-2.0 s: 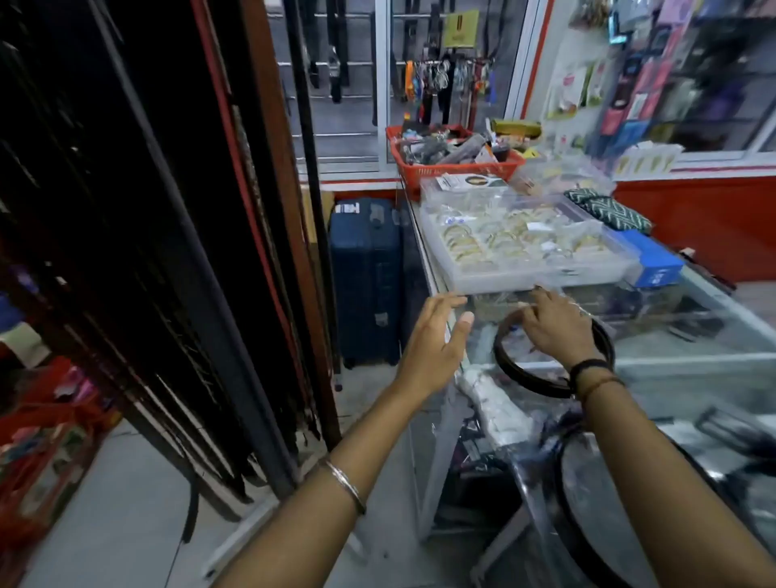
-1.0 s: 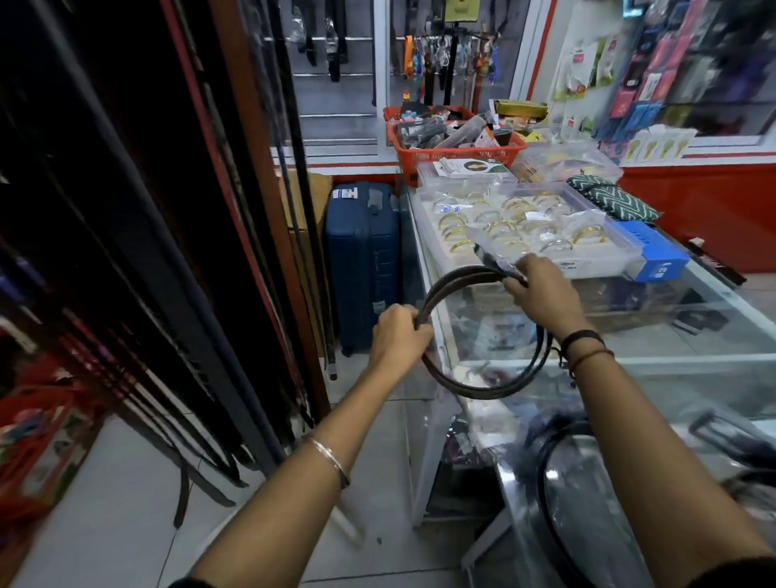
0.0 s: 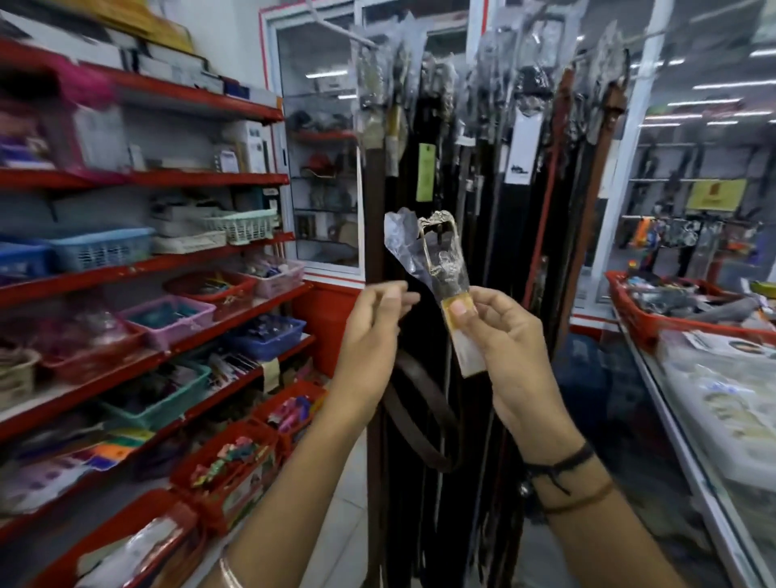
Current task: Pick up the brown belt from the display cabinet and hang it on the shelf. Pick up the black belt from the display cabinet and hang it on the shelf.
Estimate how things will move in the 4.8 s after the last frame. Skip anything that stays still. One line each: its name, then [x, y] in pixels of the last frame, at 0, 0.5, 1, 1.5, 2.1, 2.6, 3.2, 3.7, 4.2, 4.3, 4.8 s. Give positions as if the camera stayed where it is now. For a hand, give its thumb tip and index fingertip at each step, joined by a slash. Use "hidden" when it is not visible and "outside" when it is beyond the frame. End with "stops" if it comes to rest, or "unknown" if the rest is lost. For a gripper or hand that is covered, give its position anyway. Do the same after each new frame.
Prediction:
brown leather belt: [433, 406] [315, 296] [360, 257] [339, 254] [361, 333] stops
black belt with white tag: outside outside outside outside outside outside outside outside outside outside [515, 374]
left hand: [397, 284]/[413, 281] [311, 135]/[308, 127] [287, 36]/[287, 4] [306, 65]/[309, 50] [349, 163]/[352, 139] [619, 426]/[625, 408] outside outside [619, 533]/[632, 493] [576, 485]/[595, 448] [519, 244]/[558, 228]
right hand: [452, 301]/[451, 289] [337, 174]/[333, 152] [317, 55]/[319, 35] [327, 83]/[332, 66] [394, 166]/[393, 149] [687, 453]/[677, 435] outside outside [718, 532]/[729, 513] [671, 482]/[673, 449] [583, 270]/[568, 236]

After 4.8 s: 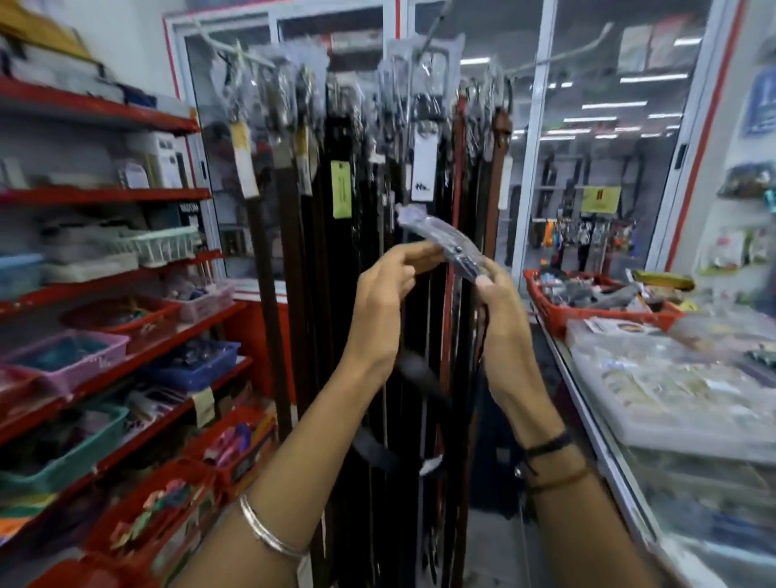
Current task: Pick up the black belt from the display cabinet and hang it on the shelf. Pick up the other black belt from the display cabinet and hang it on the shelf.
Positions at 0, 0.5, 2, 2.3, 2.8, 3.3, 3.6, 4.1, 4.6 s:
black belt with white tag: [422, 382] [405, 270] [428, 273] [433, 302] stops
left hand: [417, 260]/[449, 243] [433, 115]/[429, 91] [434, 105]/[429, 55] [511, 215]/[520, 189] [770, 485]/outside outside outside outside [553, 460]/[562, 432]
right hand: [473, 281]/[461, 250] [428, 157]/[447, 128] [449, 144]/[462, 101] [534, 240]/[533, 213] outside outside outside outside [640, 453]/[631, 441]

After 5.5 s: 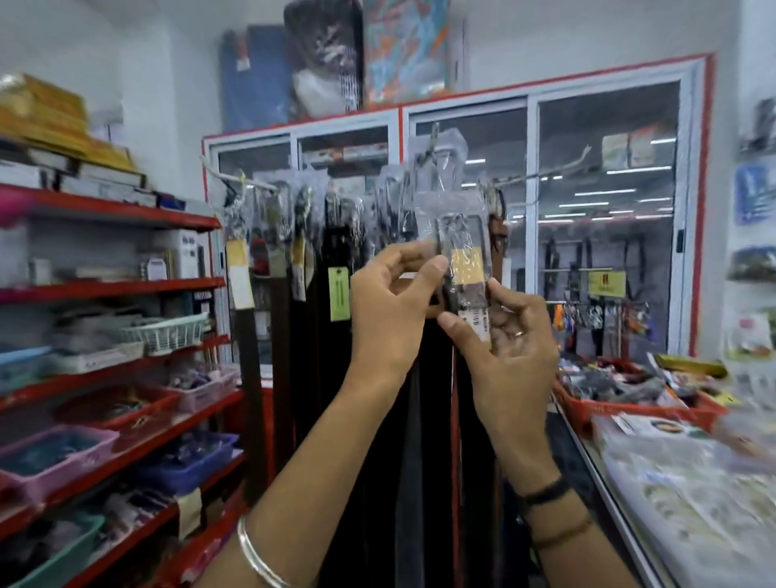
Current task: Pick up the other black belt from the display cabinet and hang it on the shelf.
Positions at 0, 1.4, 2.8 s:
black belt with yellow tag: [446, 424] [427, 381] [414, 380]
left hand: [441, 258]/[441, 248] [418, 225]/[424, 182] [214, 273]/[212, 228]
right hand: [443, 318]/[486, 287] [437, 246]/[446, 188] [241, 318]/[240, 272]

